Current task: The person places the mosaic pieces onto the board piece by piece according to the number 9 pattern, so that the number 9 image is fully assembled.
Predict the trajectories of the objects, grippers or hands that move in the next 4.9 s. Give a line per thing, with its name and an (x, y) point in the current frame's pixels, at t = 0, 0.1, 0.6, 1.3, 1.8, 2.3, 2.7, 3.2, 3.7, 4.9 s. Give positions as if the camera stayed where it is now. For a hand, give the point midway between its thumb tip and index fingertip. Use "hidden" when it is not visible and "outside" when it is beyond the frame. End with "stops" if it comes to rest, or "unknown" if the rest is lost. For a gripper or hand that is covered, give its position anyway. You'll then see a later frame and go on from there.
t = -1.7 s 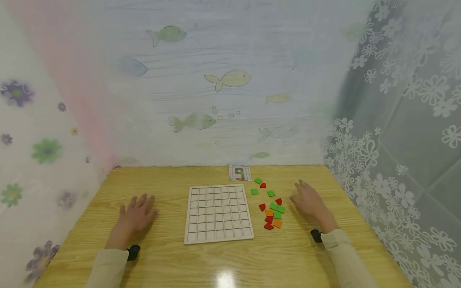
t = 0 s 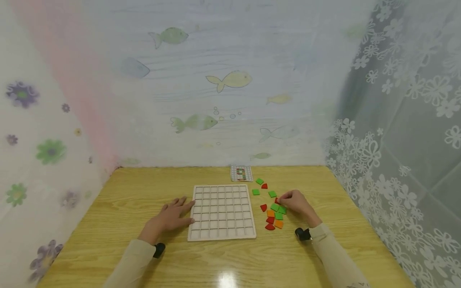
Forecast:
red quarter-circle mosaic piece: (278, 201) (278, 200) (279, 200) (280, 200) (281, 201) (280, 200) (280, 200) (279, 198) (278, 197) (254, 201)
right hand: (277, 202) (277, 202) (278, 202) (278, 202) (279, 203) (279, 203) (279, 202) (279, 200) (277, 199) (254, 202)

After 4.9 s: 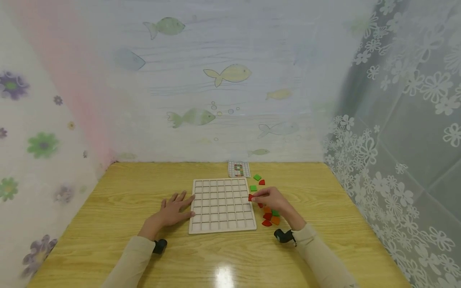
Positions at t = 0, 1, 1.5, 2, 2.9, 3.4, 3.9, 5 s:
red quarter-circle mosaic piece: (251, 198) (241, 192) (240, 189) (236, 186) (230, 185) stops
right hand: (251, 199) (241, 192) (241, 189) (235, 185) (230, 185) (228, 187) (227, 188) (229, 186)

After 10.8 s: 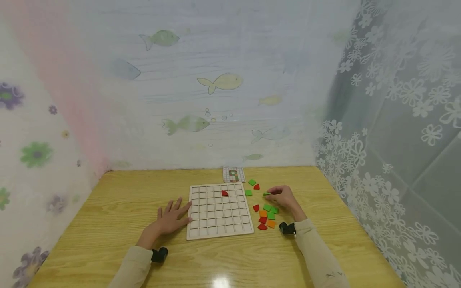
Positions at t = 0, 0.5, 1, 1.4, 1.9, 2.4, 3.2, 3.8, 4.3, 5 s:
green square mosaic piece: (266, 194) (263, 194) (257, 197) (252, 200) (245, 202) (240, 197) (234, 196) (230, 195) (228, 196) (224, 194)
right hand: (264, 195) (262, 196) (256, 196) (251, 200) (245, 201) (240, 196) (234, 195) (230, 194) (227, 195) (224, 192)

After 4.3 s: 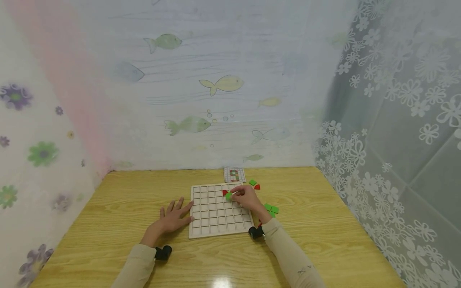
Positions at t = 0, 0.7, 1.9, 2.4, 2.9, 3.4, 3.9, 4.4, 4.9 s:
green square mosaic piece: (229, 196) (226, 194) (220, 190) stops
right hand: (228, 195) (226, 192) (221, 189) (219, 190) (220, 190) (219, 188) (218, 188) (220, 186) (228, 179)

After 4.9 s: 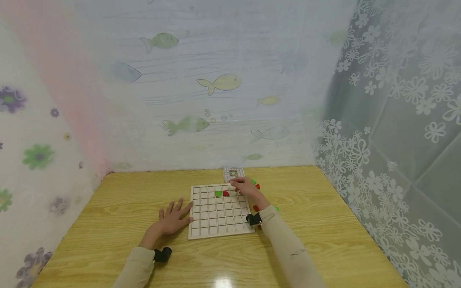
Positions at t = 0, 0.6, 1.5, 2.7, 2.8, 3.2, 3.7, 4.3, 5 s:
right hand: (229, 182) (250, 182) (256, 188) (258, 189) (257, 189) (258, 188) (258, 188) stops

